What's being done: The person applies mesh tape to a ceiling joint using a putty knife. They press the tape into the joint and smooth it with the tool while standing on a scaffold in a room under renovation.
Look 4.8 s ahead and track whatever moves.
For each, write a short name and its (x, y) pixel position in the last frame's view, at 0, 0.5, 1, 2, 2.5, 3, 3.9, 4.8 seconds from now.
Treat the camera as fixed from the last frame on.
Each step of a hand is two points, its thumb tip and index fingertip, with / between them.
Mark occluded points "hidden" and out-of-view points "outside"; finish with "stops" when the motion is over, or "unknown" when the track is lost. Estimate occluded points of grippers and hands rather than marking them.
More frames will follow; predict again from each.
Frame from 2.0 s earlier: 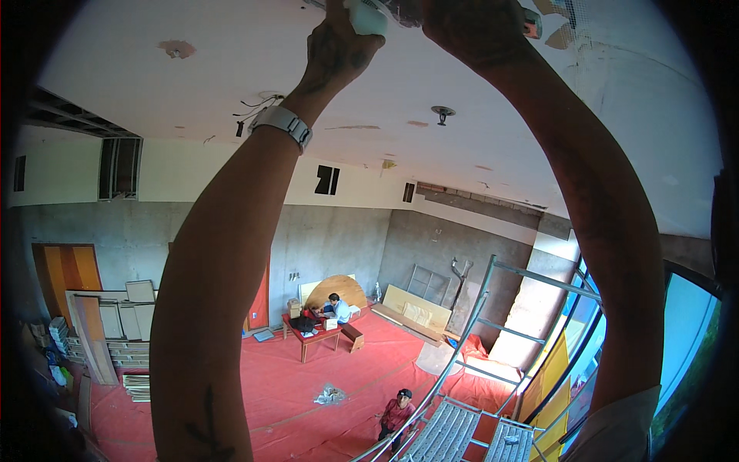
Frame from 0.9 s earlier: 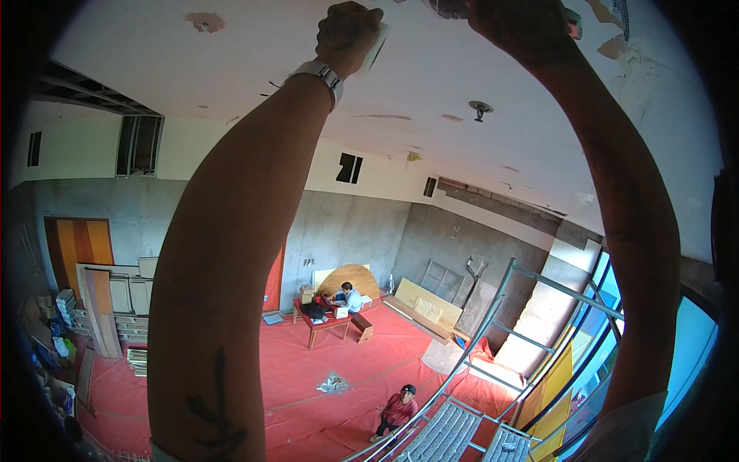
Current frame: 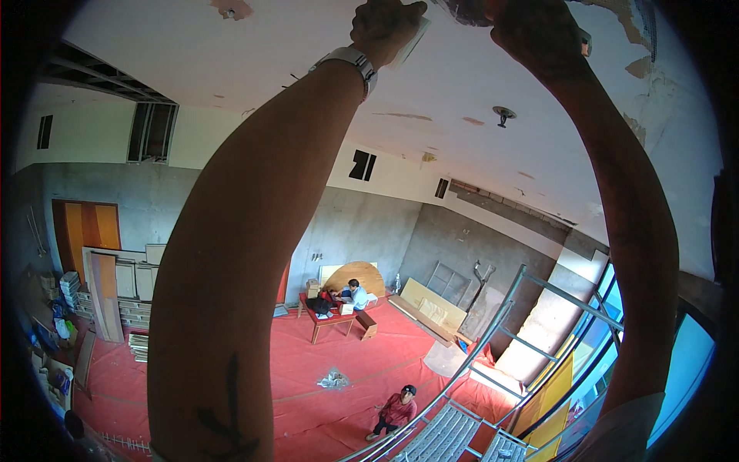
roll of white mesh tape: (410, 40) (413, 39) (447, 7) (314, 448) (294, 454) outside outside (239, 461)
metal putty knife: (494, 14) (482, 11) (503, 14) (353, 439) (304, 445) outside (316, 459) (280, 446)
left hand: (426, 7)/(399, 8) (431, 16)/(398, 5) (462, 14)/(437, 1) (297, 437)/(304, 427) (288, 443)/(297, 437) outside outside outside
right hand: (506, 15)/(506, 9) (492, 16)/(496, 13) (525, 8)/(528, 5) (333, 453)/(336, 441) (310, 456)/(301, 443) outside outside outside/(259, 459)

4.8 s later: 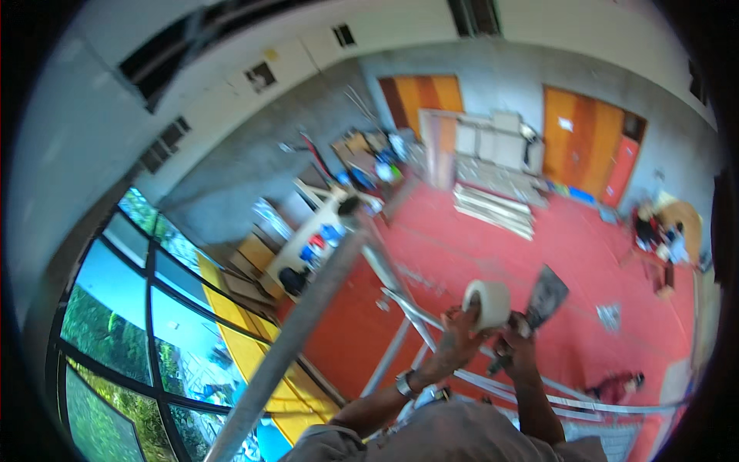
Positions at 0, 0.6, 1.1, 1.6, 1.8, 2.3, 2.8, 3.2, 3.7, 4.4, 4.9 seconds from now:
roll of white mesh tape: (487, 305) (557, 89) hidden hidden hidden (487, 200) (391, 34) outside hidden hidden hidden
metal putty knife: (532, 315) (656, 103) (636, 170) (610, 222) (607, 229) (619, 203) (627, 12) hidden hidden hidden hidden
left hand: (488, 333)/(479, 306) (512, 75)/(525, 59) (462, 168)/(476, 131) unknown
right hand: (508, 326)/(504, 315) (632, 96)/(622, 65) unknown

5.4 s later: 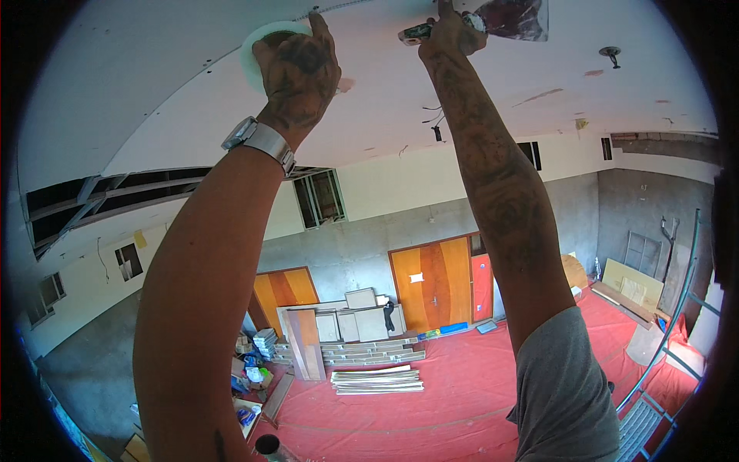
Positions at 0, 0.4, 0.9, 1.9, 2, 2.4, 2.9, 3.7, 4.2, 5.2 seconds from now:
roll of white mesh tape: (277, 54) (274, 54) (264, 60) (269, 56) (278, 56) (262, 66) (272, 58) (261, 54) (265, 48) (201, 108)
metal putty knife: (483, 22) (483, 20) (475, 13) (451, 168) (445, 176) (445, 15) (384, 23) (404, 26) (358, 24) (446, 18)
left hand: (271, 36)/(292, 28) (270, 48)/(286, 33) (250, 48)/(267, 40) (269, 48)/(296, 17) (304, 51)/(314, 17) (291, 60)/(293, 25) (328, 55)/(327, 19) (312, 44)/(299, 22) (309, 83)/(293, 32) (244, 120)/(236, 88)
right hand: outside/(463, 8) (440, 6)/(454, 13) outside/(439, 7) (451, 174)/(450, 175) (452, 191)/(458, 173) (444, 17)/(464, 7) (393, 27)/(403, 6) (423, 36)/(423, 17) (377, 31)/(364, 4) (462, 27)/(468, 4)

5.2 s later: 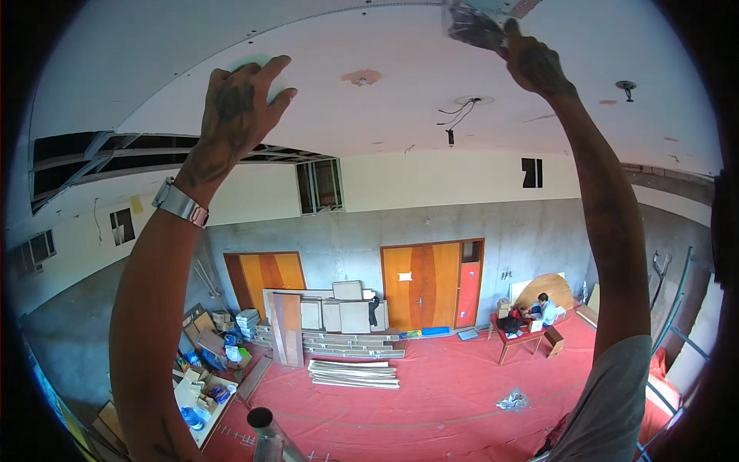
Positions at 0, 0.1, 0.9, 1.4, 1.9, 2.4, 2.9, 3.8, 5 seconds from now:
roll of white mesh tape: (252, 72) (254, 68) (271, 64) (284, 55) (269, 66) (245, 63) (281, 63) (194, 132) (200, 104)
metal putty knife: (490, 35) (518, 49) (527, 13) (470, 48) (426, 81) (373, 19) (350, 23) (358, 23) (268, 50)
left hand: (292, 91)/(290, 59) (293, 87)/(288, 57) (301, 84)/(298, 56) (305, 82)/(306, 60) (306, 73)/(289, 43) (298, 66)/(270, 42) (306, 82)/(275, 52) (208, 129)/(180, 114) (216, 102)/(194, 85)
right hand: (503, 46)/(512, 26) (525, 70)/(536, 57) outside outside (449, 102)/(442, 80) (393, 26)/(394, 10) (371, 30)/(365, 15) (383, 33)/(378, 20) (287, 54)/(284, 39)

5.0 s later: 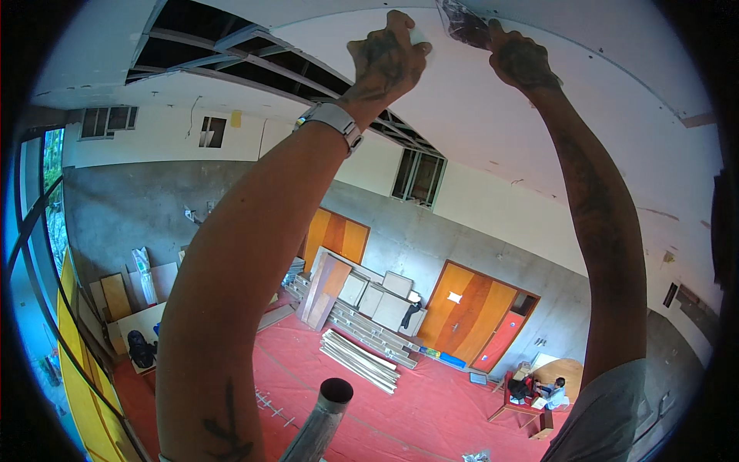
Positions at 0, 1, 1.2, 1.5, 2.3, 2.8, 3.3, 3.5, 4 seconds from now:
roll of white mesh tape: (409, 44) (316, 76) (327, 60) (341, 60) (369, 69) (374, 67) (358, 67) (330, 75) (270, 147)
metal putty knife: (480, 32) (478, 33) (459, 26) (454, 27) (388, 37) (408, 66) (453, 27) (462, 20) (467, 20)
left hand: (428, 51)/(408, 23) (333, 57)/(295, 41) (349, 80)/(316, 33) (365, 70)/(337, 33) (398, 53)/(383, 53) (387, 34)/(372, 50) (374, 73)/(351, 32) (347, 67)/(320, 38) (287, 137)/(266, 105)
right hand: (498, 46)/(498, 31) (491, 40)/(493, 22) (477, 38)/(477, 20) (468, 36)/(469, 23) (408, 53)/(410, 47) (422, 97)/(427, 74) (485, 41)/(489, 33) (495, 33)/(500, 22) (496, 33)/(505, 27)

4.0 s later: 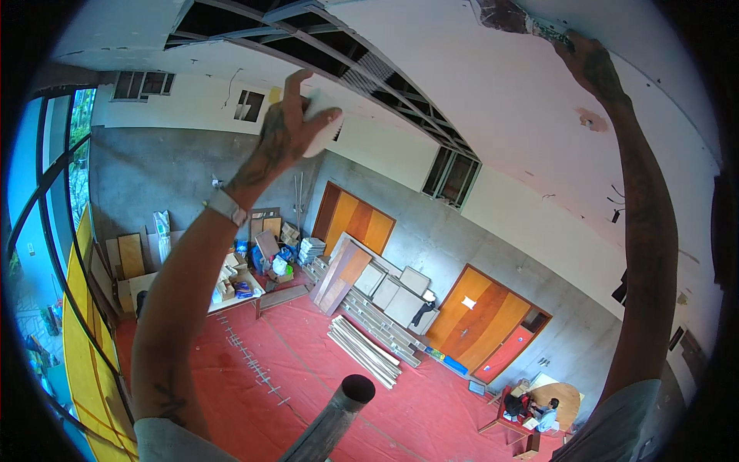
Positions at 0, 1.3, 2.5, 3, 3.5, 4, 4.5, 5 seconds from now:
roll of white mesh tape: (319, 122) (268, 237) (239, 151) (273, 132) (292, 122) (304, 107) (326, 73) (320, 65)
metal putty knife: (531, 24) (533, 27) (481, 25) (461, 26) (437, 15) (400, 16) (398, 13) (378, 17)
left hand: (339, 114)/(319, 78) (276, 261)/(265, 217) (251, 144)/(235, 123) (285, 127)/(265, 101) (310, 123)/(290, 93) (323, 114)/(304, 80) (339, 89)/(320, 55) (338, 66)/(314, 40)
right hand: (559, 42)/(567, 38) (562, 43)/(567, 35) (506, 40)/(514, 34) (480, 37)/(485, 27) (452, 23)/(455, 11) (417, 26)/(422, 17) (402, 19)/(412, 14) (391, 20)/(395, 16)

